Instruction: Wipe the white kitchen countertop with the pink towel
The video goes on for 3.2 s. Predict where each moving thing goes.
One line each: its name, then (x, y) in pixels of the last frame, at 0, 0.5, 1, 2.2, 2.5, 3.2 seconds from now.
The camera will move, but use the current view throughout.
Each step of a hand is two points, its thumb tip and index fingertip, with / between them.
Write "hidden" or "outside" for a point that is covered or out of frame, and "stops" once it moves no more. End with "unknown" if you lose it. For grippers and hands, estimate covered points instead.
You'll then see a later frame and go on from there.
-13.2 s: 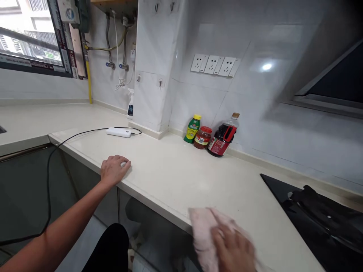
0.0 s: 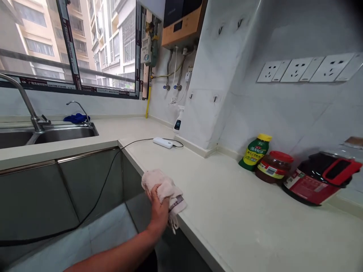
pink towel: (164, 193) (205, 241) (194, 226) hidden hidden outside
left hand: (166, 197)/(161, 186) (190, 268)/(189, 226) (170, 186)/(172, 181) (182, 177)/(179, 175) stops

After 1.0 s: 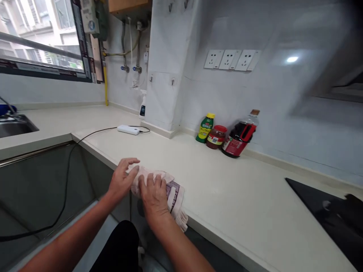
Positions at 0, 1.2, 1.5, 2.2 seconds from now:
pink towel: (163, 194) outside outside (308, 256)
left hand: (137, 168)/(139, 163) (149, 159)/(147, 158) stops

